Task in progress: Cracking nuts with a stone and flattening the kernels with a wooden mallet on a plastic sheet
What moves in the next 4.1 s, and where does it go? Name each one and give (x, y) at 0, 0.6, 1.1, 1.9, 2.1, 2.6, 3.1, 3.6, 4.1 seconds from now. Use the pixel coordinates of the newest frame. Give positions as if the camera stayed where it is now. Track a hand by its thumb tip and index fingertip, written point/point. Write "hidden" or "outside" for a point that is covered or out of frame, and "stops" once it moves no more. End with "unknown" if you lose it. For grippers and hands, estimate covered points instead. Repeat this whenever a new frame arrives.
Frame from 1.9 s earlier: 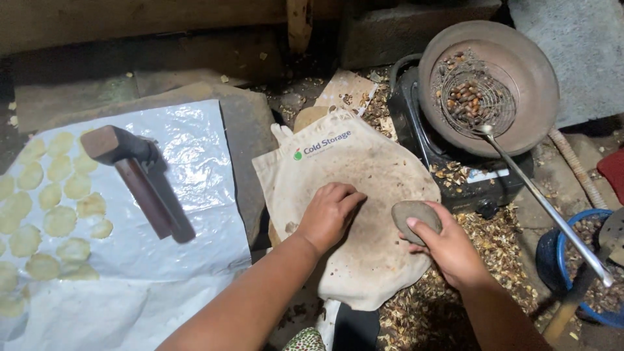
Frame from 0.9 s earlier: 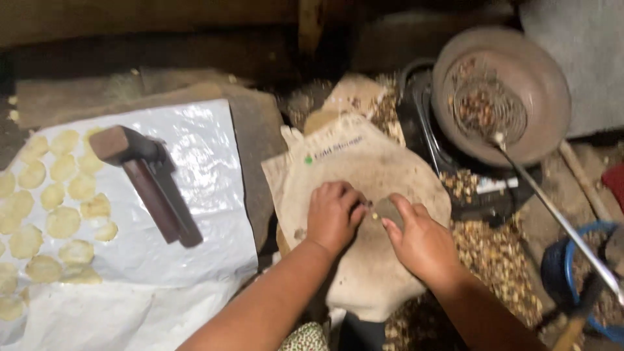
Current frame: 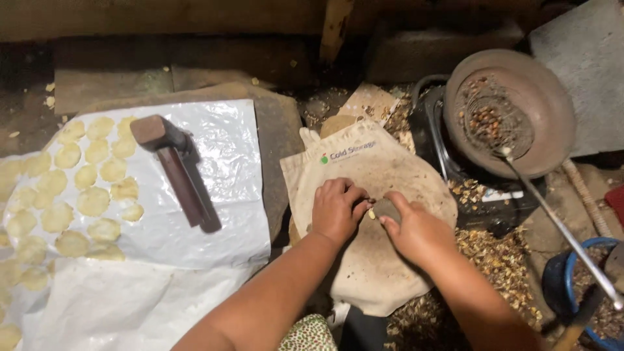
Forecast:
round grey stone: (386, 211) (380, 198) (380, 188) (366, 188) (358, 198) (357, 194) (360, 203) (364, 189) (334, 187)
left hand: (367, 206)/(364, 198) (356, 199)/(352, 195) (348, 201)/(348, 193) (341, 200)/(340, 189) (340, 200)/(340, 195) (335, 203)/(336, 189) (347, 196)/(342, 192) (338, 193)/(335, 188) (320, 190)/(322, 179)
right hand: (383, 220)/(385, 195) (377, 207)/(386, 188) (369, 198)/(378, 177) (363, 198)/(369, 177) (360, 209)/(359, 186) (357, 204)/(363, 180) (358, 209)/(363, 187) (361, 195)/(369, 174) (337, 198)/(338, 174)

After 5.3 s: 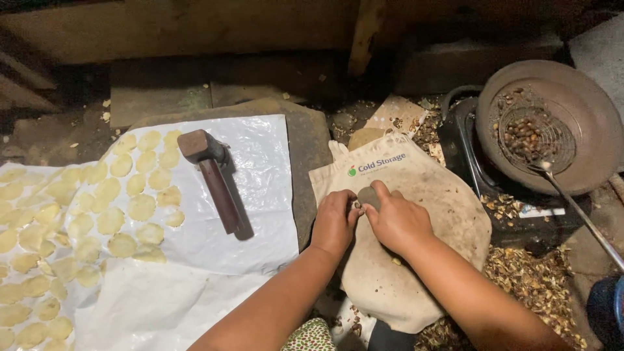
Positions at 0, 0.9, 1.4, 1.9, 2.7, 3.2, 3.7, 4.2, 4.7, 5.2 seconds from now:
round grey stone: (369, 198) (366, 202) (415, 193) stops
handful of pale nut kernels: hidden hidden (374, 214) (397, 236) (391, 241) (380, 216) (425, 237) (369, 245) (377, 253) (331, 228)
left hand: (361, 212)/(354, 196) (357, 215)/(351, 198) (346, 196)/(351, 198) (375, 212)/(376, 210) (359, 202)/(355, 206) (355, 209)/(357, 226) (356, 205)/(370, 202) (362, 225)/(378, 229) (376, 236)/(392, 238) (334, 207)/(344, 215)
right hand: (369, 205)/(374, 187) (367, 210)/(368, 191) (390, 227)/(387, 222) (424, 234)/(422, 227) (393, 246)/(394, 239) (378, 223)/(382, 216) (411, 240)/(407, 239) (404, 260)/(403, 255) (408, 252)/(403, 248) (384, 238)/(385, 234)

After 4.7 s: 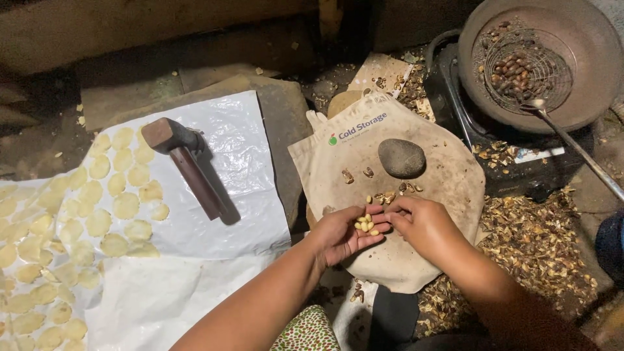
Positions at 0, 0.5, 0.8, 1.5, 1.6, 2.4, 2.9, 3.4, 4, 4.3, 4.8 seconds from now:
wooden mallet: (180, 158) (180, 158) (180, 158) (180, 158) (180, 158) (232, 77) (229, 108) (224, 116) (227, 95) outside (176, 65)
handful of pale nut kernels: (366, 224) (315, 205) (322, 209) (100, 123) outside (234, 122) hidden hidden (189, 124) (200, 122) (189, 123)
left hand: (362, 208)/(380, 208) (316, 184)/(327, 190) (320, 189)/(338, 181) (78, 129)/(102, 105) outside (235, 122)/(230, 119) (195, 130)/(194, 130) (197, 125)/(193, 127) (187, 129)/(189, 126) (197, 125)/(191, 122) (187, 127)/(178, 112)
right hand: (393, 220)/(389, 217) (369, 209)/(370, 205) (355, 211)/(355, 201) (184, 191)/(197, 174) (174, 202)/(190, 184) (206, 82)/(226, 93) (204, 116)/(238, 113) (205, 119)/(238, 112) (202, 109)/(234, 111) (114, 19)/(137, 22) (148, 72)/(179, 84)

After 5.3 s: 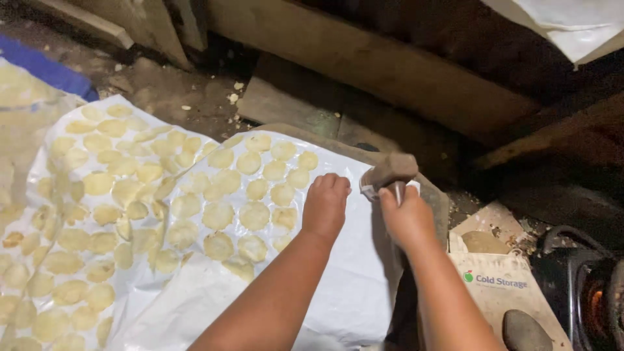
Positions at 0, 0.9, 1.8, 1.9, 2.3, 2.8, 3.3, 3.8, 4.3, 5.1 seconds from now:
wooden mallet: (394, 188) (402, 154) (365, 183) (370, 169) (375, 173) (335, 162) (471, 64) (357, 143) (342, 154) (348, 234)
left hand: (345, 189)/(343, 185) (330, 184)/(326, 176) (331, 196)/(328, 189) (325, 193)/(327, 189) (321, 168)/(321, 162) (286, 145)/(289, 139) (318, 170)/(318, 164) (285, 170)/(288, 167) (285, 173)/(289, 168) (282, 140)/(276, 147)
right hand: (380, 190)/(396, 195) (377, 166)/(396, 170) (353, 188)/(376, 189) (362, 178)/(379, 184) (361, 184)/(379, 191) (328, 171)/(352, 171) (465, 99)/(490, 103) (336, 151)/(365, 151) (324, 170)/(348, 174) (470, 333)/(485, 317)

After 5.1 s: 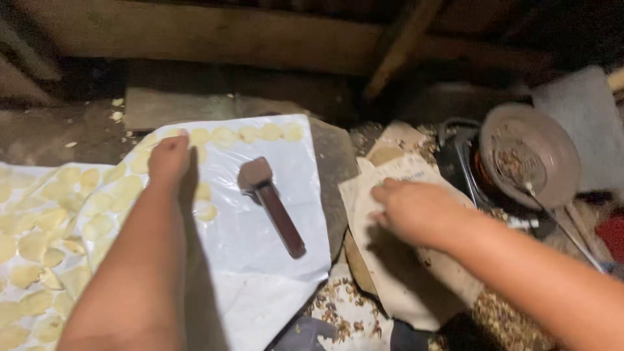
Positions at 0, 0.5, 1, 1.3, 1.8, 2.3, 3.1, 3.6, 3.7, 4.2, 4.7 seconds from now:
round grey stone: (430, 205) (430, 205) (430, 205) (430, 205) (430, 205) (430, 205) (425, 206) (465, 248) (458, 254) (450, 246) (429, 234)
handful of brown roasted nuts: hidden hidden (550, 162) (550, 162) (550, 162) (518, 145) (411, 228) (445, 228) (443, 228) (430, 227) (429, 227)
left hand: (182, 138)/(183, 147) (362, 226)/(364, 204) (358, 249)/(361, 224) (353, 245)/(352, 223) (356, 248)/(354, 225) (353, 252)/(355, 231) (398, 216)/(405, 214) (432, 232)/(432, 229) (428, 234)/(430, 228) (422, 233)/(418, 227) (421, 233)/(418, 224)
right hand: (376, 222)/(385, 207) (438, 274)/(433, 260) (578, 265)/(579, 249) (593, 257)/(581, 245) (552, 191)/(550, 190) (502, 154)/(512, 150) (443, 209)/(442, 185) (476, 247)/(477, 232) (466, 250)/(471, 236) (457, 254)/(464, 234) (445, 240)/(446, 221)

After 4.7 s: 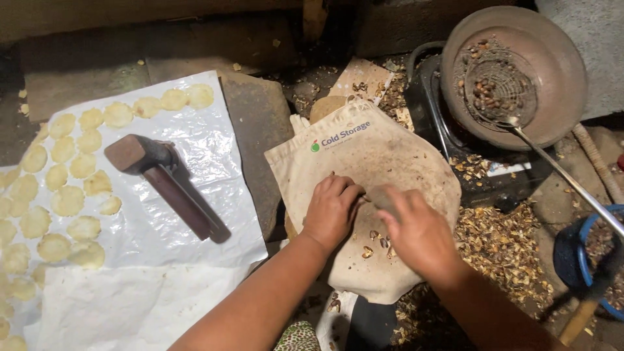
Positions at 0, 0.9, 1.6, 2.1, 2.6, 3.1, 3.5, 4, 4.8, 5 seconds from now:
round grey stone: (381, 200) (377, 206) (403, 191) (368, 206) (365, 204) (373, 208) (365, 209) (363, 204) (364, 188) (365, 197)
handful of brown roasted nuts: (361, 198) (357, 194) (348, 194) (345, 194) (341, 192) (347, 199) (342, 189) (343, 190) (331, 187) (337, 191)
left hand: (364, 202)/(362, 192) (361, 196)/(358, 188) (353, 199)/(347, 190) (349, 196)/(346, 190) (347, 205)/(346, 190) (350, 200)/(346, 194) (346, 193)/(346, 183) (348, 196)/(346, 189) (336, 191)/(334, 184) (342, 196)/(339, 191)
right hand: (384, 211)/(389, 186) (375, 216)/(378, 192) (393, 199)/(405, 176) (362, 218)/(368, 193) (364, 219)/(368, 193) (368, 220)/(372, 194) (357, 221)/(360, 197) (366, 220)/(362, 201) (360, 197)/(364, 179) (363, 214)/(364, 192)

